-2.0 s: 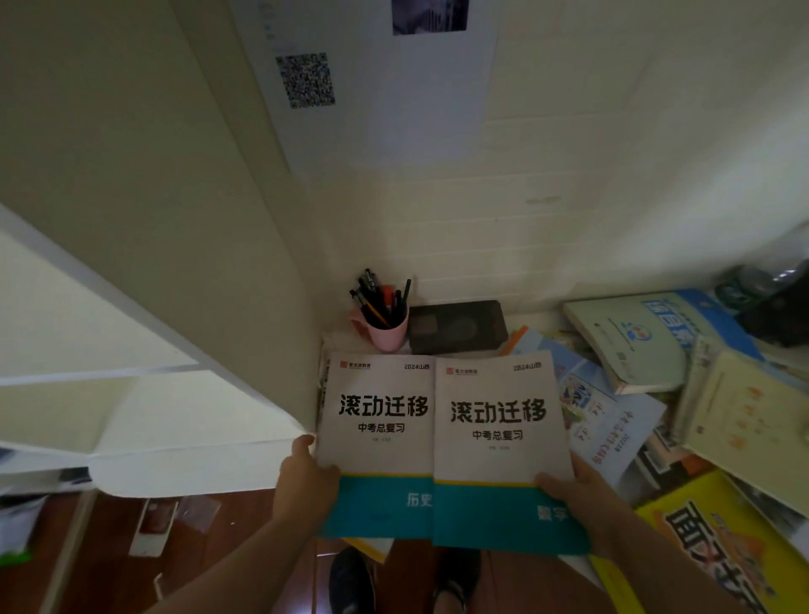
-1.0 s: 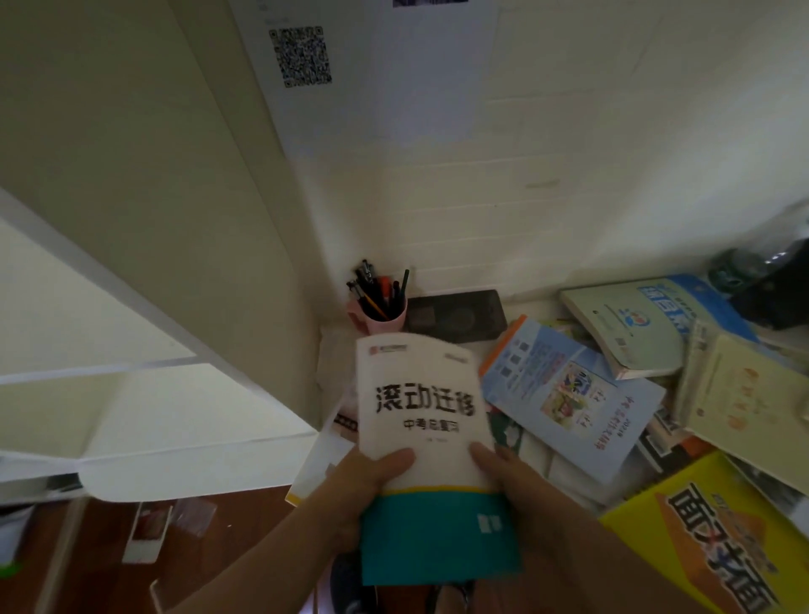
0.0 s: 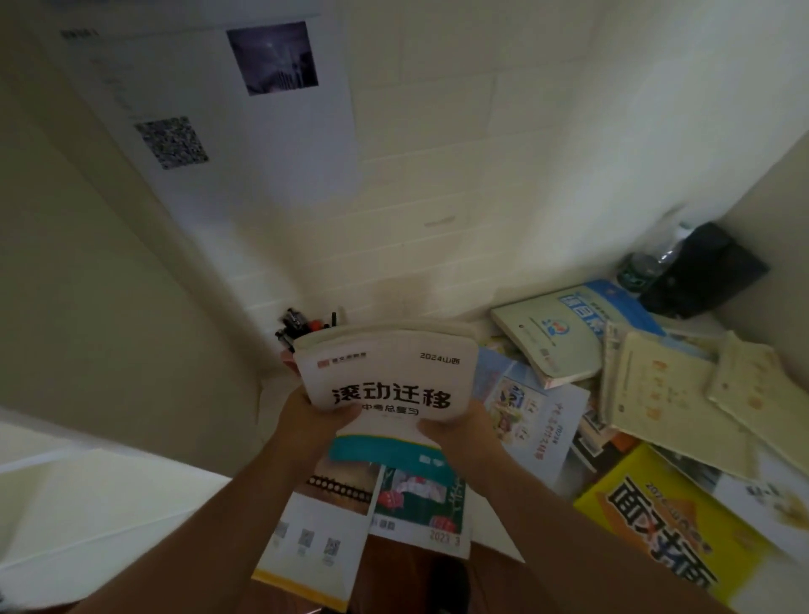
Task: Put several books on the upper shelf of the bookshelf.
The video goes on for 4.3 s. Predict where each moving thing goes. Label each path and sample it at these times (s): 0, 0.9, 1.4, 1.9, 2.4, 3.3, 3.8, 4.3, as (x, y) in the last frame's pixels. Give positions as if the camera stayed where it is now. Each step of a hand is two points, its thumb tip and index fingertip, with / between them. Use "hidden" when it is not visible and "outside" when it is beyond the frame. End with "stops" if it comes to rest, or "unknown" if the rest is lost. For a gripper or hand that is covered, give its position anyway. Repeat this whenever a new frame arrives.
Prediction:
white and teal math workbook: (392, 405) (370, 441) hidden hidden hidden hidden hidden hidden
left hand: (357, 410)/(350, 387) (333, 429)/(314, 404) unknown
right hand: (419, 426)/(420, 398) (399, 423)/(428, 398) unknown

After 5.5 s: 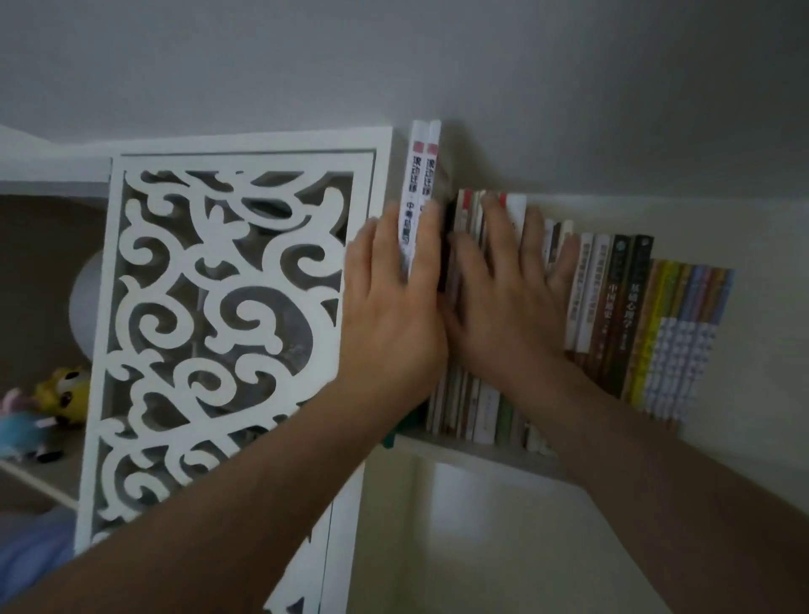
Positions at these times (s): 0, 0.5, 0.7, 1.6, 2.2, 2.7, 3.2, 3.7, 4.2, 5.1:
white and teal history workbook: (404, 260) (418, 261) (442, 259) (415, 266) (372, 286) stops
white and teal math workbook: (418, 247) (437, 243) (459, 244) (430, 241) (385, 286) stops
row of assorted books: (537, 323) (538, 330) (571, 331) (566, 331) (560, 333) (488, 325) (487, 325) (489, 326) (486, 324) (476, 325)
set of thin colorful books: (680, 342) (680, 342) (680, 342) (680, 342) (708, 379) (600, 356) (601, 355) (609, 361) (602, 358) (598, 346)
left hand: (428, 275)/(415, 204) (438, 300)/(463, 226) (468, 308)/(492, 214) (476, 295)/(467, 220) (543, 325)/(541, 260) (477, 296)/(474, 218) (490, 287)/(473, 225) (586, 299)/(587, 232) (533, 280)/(516, 212) (526, 498)/(499, 390)
right hand: (435, 282)/(457, 225) (435, 313)/(443, 233) (460, 305)/(469, 231) (447, 357)/(470, 264) (728, 335)/(737, 326) (566, 341)/(578, 305) (514, 361)/(644, 257) (543, 385)/(640, 262) (577, 352)/(640, 285) (598, 395)/(611, 437)

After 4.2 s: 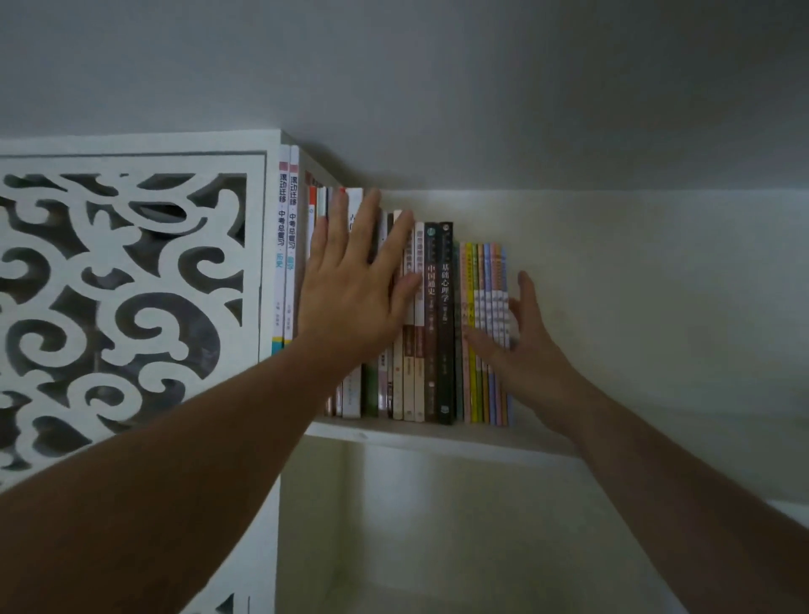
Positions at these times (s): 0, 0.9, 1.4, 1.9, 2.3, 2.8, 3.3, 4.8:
left hand: (418, 268)/(400, 208) (422, 458)/(398, 368) (464, 518)/(452, 410) outside outside outside outside outside
right hand: (461, 328)/(511, 267) (483, 363)/(500, 399) (482, 418)/(494, 410) outside outside outside outside outside

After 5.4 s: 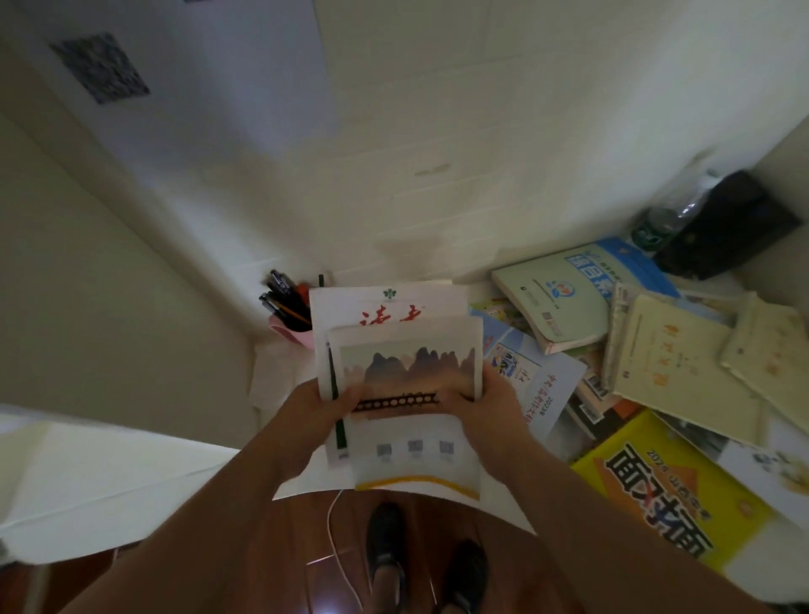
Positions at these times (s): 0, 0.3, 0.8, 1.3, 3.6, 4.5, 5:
Duzhe magazine with green cover: (379, 310) (377, 334) (368, 329) (376, 226) hidden hidden hidden
Duzhe magazine with children on cover and mountains on back: (411, 405) (448, 379) (532, 361) (405, 358) hidden hidden hidden
left hand: (368, 379)/(366, 387) (373, 342)/(393, 344) (364, 317)/(381, 306) (374, 316)/(388, 296) unknown
right hand: (441, 396)/(444, 372) (489, 365)/(492, 341) (520, 338)/(516, 324) (431, 359)/(436, 331) unknown

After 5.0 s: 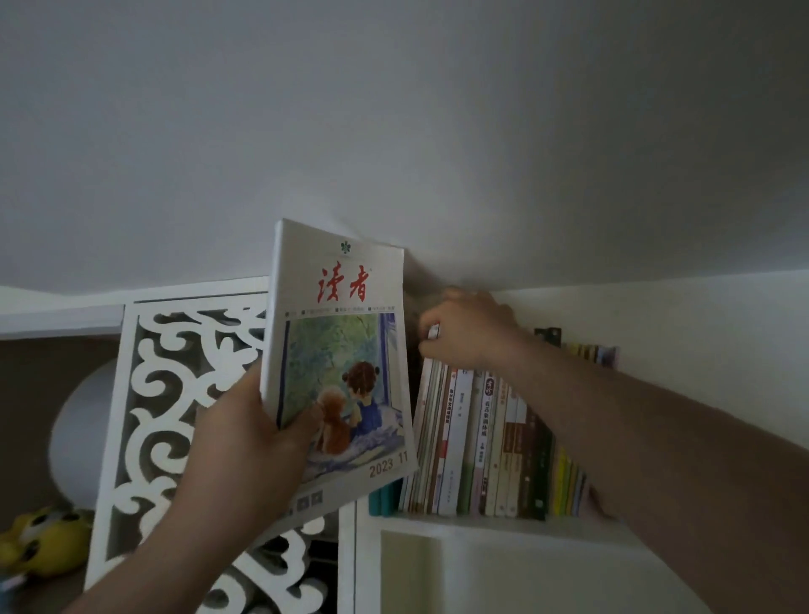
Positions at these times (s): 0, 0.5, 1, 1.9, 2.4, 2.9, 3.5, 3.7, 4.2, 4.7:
Duzhe magazine with children on cover and mountains on back: (339, 373) (436, 353) (433, 365) (404, 414) (394, 411) stops
row of assorted books: (478, 430) (499, 439) (506, 447) (499, 454) (531, 452) (544, 439) (493, 397) (468, 407) (472, 416) (472, 405)
set of thin colorful books: (576, 456) (576, 456) (576, 456) (576, 456) (576, 456) (775, 493) (596, 422) (564, 422) (566, 424) (571, 417)
left hand: (329, 395)/(315, 375) (405, 419)/(423, 361) (442, 374)/(432, 371) (414, 420)/(390, 354) (422, 424)/(409, 357) (711, 495)/(676, 384) (589, 398)/(558, 317) (557, 444)/(541, 345) (515, 381)/(510, 326) (481, 384)/(460, 326)
right hand: (417, 349)/(419, 341) (425, 381)/(444, 350) (446, 342)/(444, 343) (388, 328)/(385, 281) outside/(799, 328) outside (590, 375)/(646, 331) (539, 374)/(543, 346) (505, 438)/(539, 366) (502, 445)/(564, 357)

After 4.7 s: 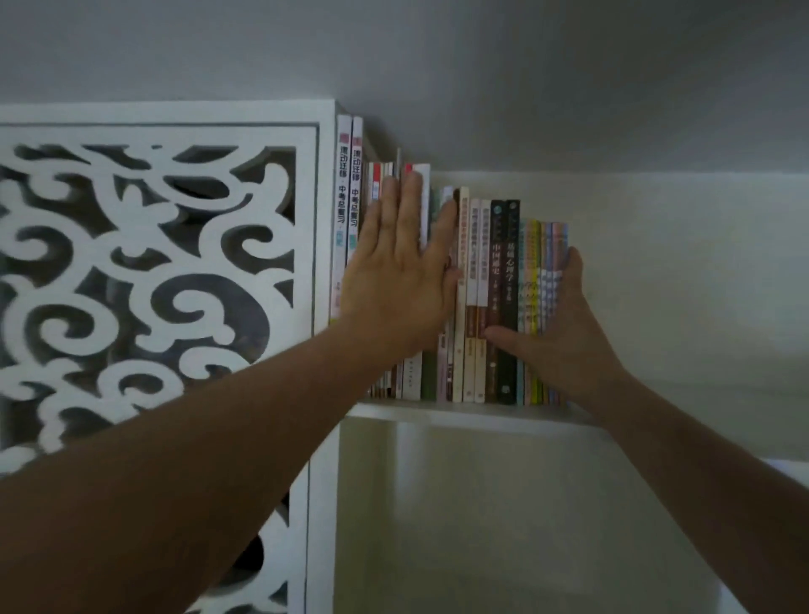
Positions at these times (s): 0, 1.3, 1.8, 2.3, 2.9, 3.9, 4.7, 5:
row of assorted books: (445, 291) (448, 285) (444, 278) (439, 277) (441, 272) (443, 282) stops
set of thin colorful books: (544, 310) (546, 350) (584, 364) (607, 386) (623, 386) (534, 312) (541, 314) (543, 306)
left hand: (465, 260)/(446, 189) (438, 379)/(435, 331) (536, 358)/(549, 290) (538, 344)/(536, 289) (526, 342)/(516, 326) (512, 337)/(513, 257) (517, 344)/(516, 264) (511, 341)/(512, 266)
right hand: (480, 329)/(556, 240) (440, 269)/(445, 206) (528, 248)/(544, 201) (552, 241)/(531, 231) (653, 352)/(685, 379) (526, 268)/(550, 212) (503, 350)/(569, 240) (509, 331)/(577, 250)

